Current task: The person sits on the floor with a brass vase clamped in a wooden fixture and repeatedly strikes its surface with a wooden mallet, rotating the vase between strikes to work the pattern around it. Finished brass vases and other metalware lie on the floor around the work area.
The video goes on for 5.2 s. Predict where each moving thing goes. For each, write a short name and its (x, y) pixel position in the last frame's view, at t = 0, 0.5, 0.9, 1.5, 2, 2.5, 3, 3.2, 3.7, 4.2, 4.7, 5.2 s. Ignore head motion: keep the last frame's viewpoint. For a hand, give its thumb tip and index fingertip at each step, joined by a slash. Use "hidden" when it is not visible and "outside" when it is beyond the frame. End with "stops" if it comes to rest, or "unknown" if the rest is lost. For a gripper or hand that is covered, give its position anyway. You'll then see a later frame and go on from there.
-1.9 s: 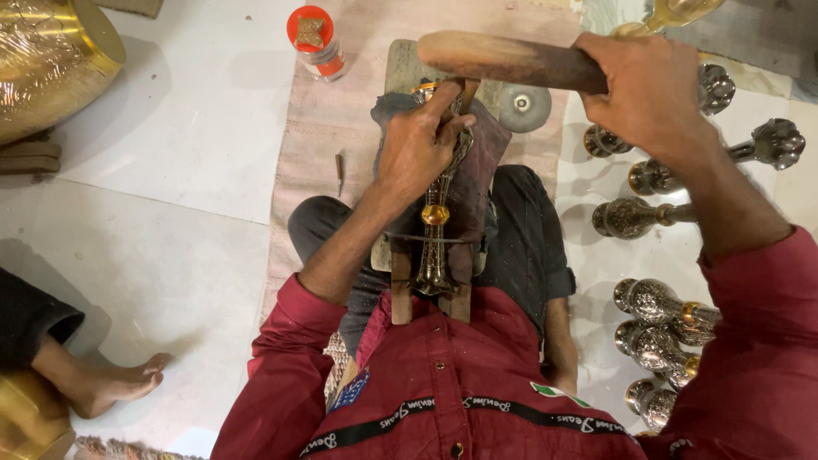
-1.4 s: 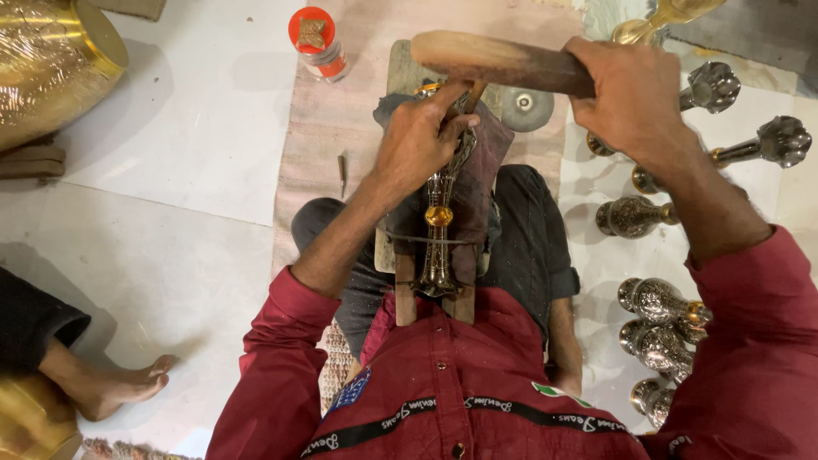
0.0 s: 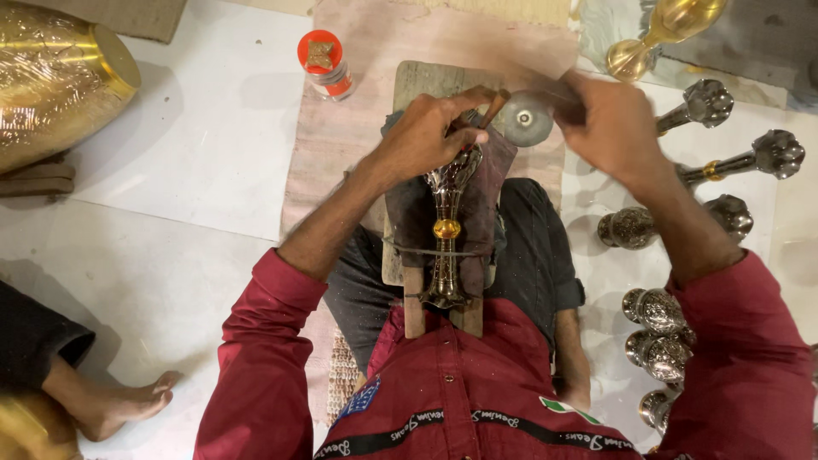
wooden mallet stick: (537, 84) (518, 87) (610, 66) (534, 90) (551, 90) (578, 87) (563, 107) (554, 117) (553, 117) (529, 79) (523, 73) (517, 72)
small engraving chisel: (489, 111) (490, 116) (494, 116) (497, 119) (499, 120) (499, 122) (498, 121) (495, 119) (465, 112) stops
left hand: (487, 138)/(498, 96) (489, 142)/(502, 94) (484, 143)/(503, 99) (485, 146)/(511, 103) (485, 146)/(509, 110) (478, 148)/(507, 112) (479, 148)/(506, 114) (483, 147)/(508, 111) (466, 133)/(466, 88) (465, 135)/(472, 94) stops
right hand: (552, 115)/(557, 95) (554, 115)/(561, 97) (556, 111)/(567, 97) (563, 127)/(573, 110) (564, 133)/(573, 119) (572, 135)/(586, 123) (572, 146)/(587, 133) (573, 160)/(588, 147) (590, 155)/(595, 127) (584, 99)/(584, 80) (571, 104)/(572, 82) (566, 111)/(571, 81)

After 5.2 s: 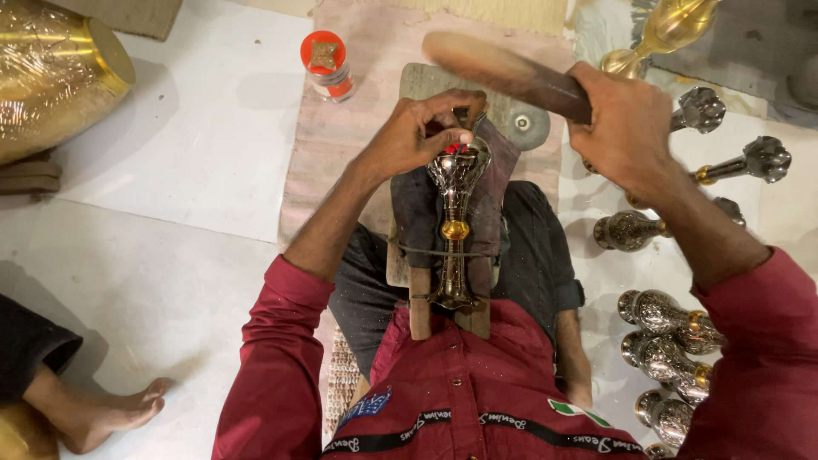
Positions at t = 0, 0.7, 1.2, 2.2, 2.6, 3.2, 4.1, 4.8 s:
wooden mallet stick: (516, 78) (517, 135) (525, 45) (534, 41) (488, 72) (531, 51) (514, 163) (571, 127)
small engraving chisel: (470, 118) (442, 129) (442, 128) (448, 127) (450, 126) (450, 126) (453, 159) (471, 166)
left hand: (468, 138)/(478, 99) (452, 146)/(438, 108) (452, 144)/(437, 109) (456, 144)/(443, 106) (456, 146)/(447, 105) (455, 145)/(453, 108) (457, 176)/(458, 137) (462, 185)/(480, 144)
right hand: (563, 116)/(569, 88) (550, 171)/(541, 122) (563, 107)/(543, 36) (559, 96)/(533, 45) (540, 107)/(518, 46) (544, 107)/(519, 60) (540, 202)/(541, 158) (562, 180)/(583, 121)

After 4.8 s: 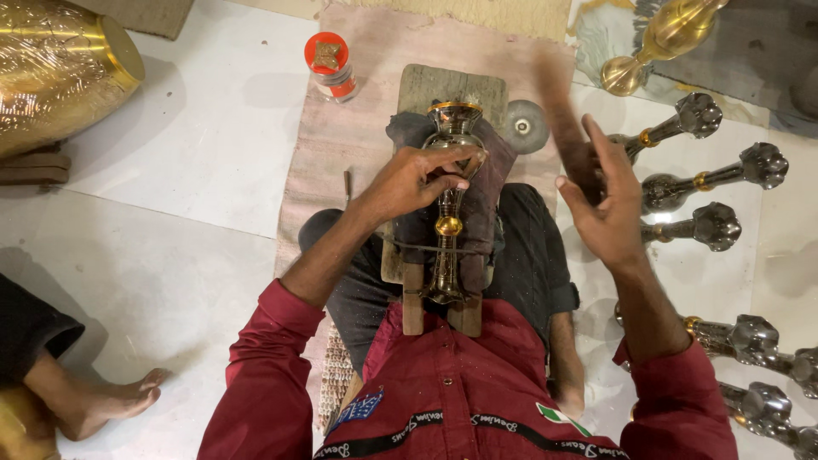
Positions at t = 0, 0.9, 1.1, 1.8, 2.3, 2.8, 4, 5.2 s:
wooden mallet stick: (569, 130) (525, 155) (539, 152) (612, 141) (571, 227) (605, 292) (569, 251) hidden
small engraving chisel: (470, 167) (474, 170) (477, 170) (480, 170) (300, 201) hidden hidden hidden
left hand: (461, 187)/(480, 146) (468, 187)/(487, 151) (465, 187)/(486, 151) (465, 189)/(489, 157) (311, 186)/(276, 174) (355, 349)/(348, 335) (364, 350)/(354, 330) (368, 341)/(354, 323)
right hand: (560, 183)/(581, 125) (562, 195)/(567, 148) (558, 195)/(564, 145) (564, 192)/(574, 149) (556, 250)/(572, 234) (583, 294)/(586, 301) (587, 317)/(575, 332) (562, 280)/(549, 303)

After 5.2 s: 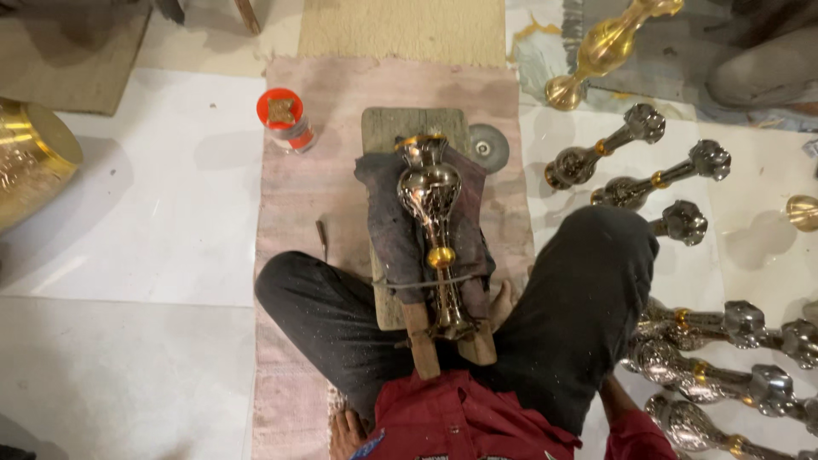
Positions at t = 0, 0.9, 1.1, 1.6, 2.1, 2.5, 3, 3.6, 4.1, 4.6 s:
wooden mallet stick: hidden hidden hidden hidden (584, 326) (625, 257) (528, 216) (509, 146) (471, 135) (439, 121)
small engraving chisel: hidden hidden hidden hidden hidden (273, 379) (376, 181) (404, 163) stops
left hand: (368, 395)/(349, 378) (360, 404)/(352, 390) (367, 402)/(350, 382) (375, 400)/(352, 380) (372, 402)/(354, 378) (270, 356)/(264, 350) (393, 194)/(384, 193) (418, 175)/(405, 147) stops
right hand: (550, 289)/(542, 314) (562, 341)/(558, 371) (565, 332)/(560, 363) (575, 356)/(569, 390) (561, 335)/(569, 368) (590, 277)/(601, 283) (528, 252)/(546, 250) (530, 172)/(552, 159) (525, 147)/(524, 125) (509, 113)/(502, 89)

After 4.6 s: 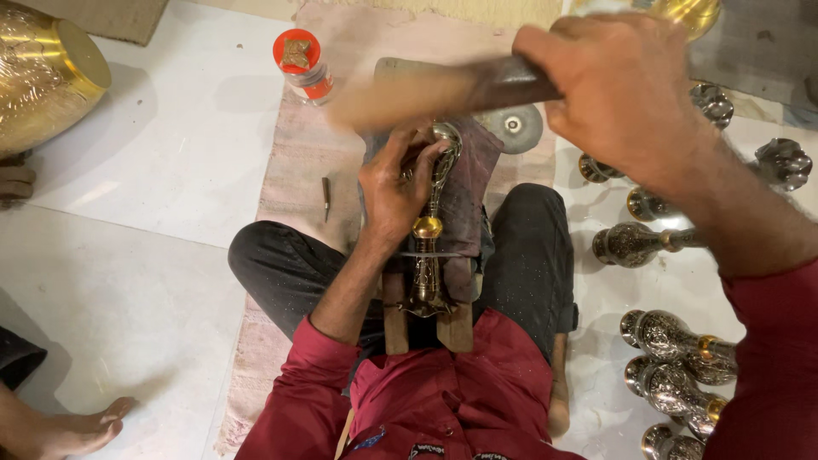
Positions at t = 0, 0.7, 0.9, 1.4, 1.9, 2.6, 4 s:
wooden mallet stick: (460, 89) (440, 91) (470, 39) (522, 38) (513, 45) (473, 97) (495, 61)
small engraving chisel: (423, 135) (431, 132) (437, 126) (443, 125) (447, 125) (417, 138) (427, 134)
left hand: (434, 148)/(424, 120) (441, 147)/(436, 123) (439, 150)/(435, 114) (435, 150)/(437, 109) (441, 150)/(447, 100) (432, 148)/(421, 122) (437, 153)/(429, 120)
right hand: (542, 90)/(537, 60) (525, 100)/(508, 65) (492, 89)/(496, 51) (498, 90)/(500, 62) (505, 86)/(508, 48) (504, 143)/(514, 72) (545, 116)/(534, 31)

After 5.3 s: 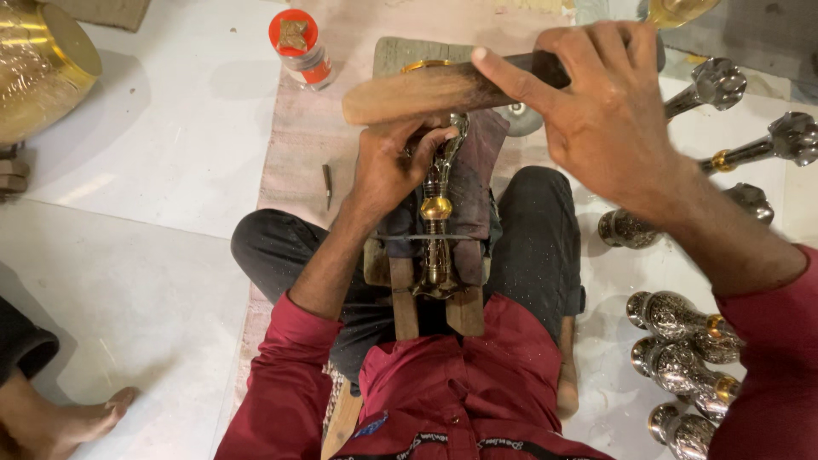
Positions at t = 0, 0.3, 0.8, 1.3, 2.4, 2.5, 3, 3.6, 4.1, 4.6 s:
wooden mallet stick: (467, 88) (465, 71) (486, 69) (523, 83) (562, 90) (517, 134) (516, 122) (631, 71) (618, 89) (634, 97)
small engraving chisel: (437, 123) (446, 113) (442, 108) (451, 102) (422, 90) (419, 90) (470, 112) (480, 117) (485, 119) (491, 118)
left hand: (445, 132)/(443, 110) (443, 134)/(443, 98) (441, 124)/(448, 87) (450, 128)/(450, 78) (435, 109)/(430, 58) (433, 116)/(428, 61) (460, 143)/(476, 87) (463, 137)/(493, 91) (468, 141)/(497, 92) (466, 140)/(504, 97)
right hand: (549, 90)/(488, 73) (539, 96)/(505, 50) (553, 122)/(536, 61) (564, 136)/(560, 77) (577, 144)/(594, 82) (549, 176)/(553, 120) (548, 165)/(546, 112) (579, 135)/(625, 82) (573, 158)/(616, 97) (575, 160)/(619, 106)

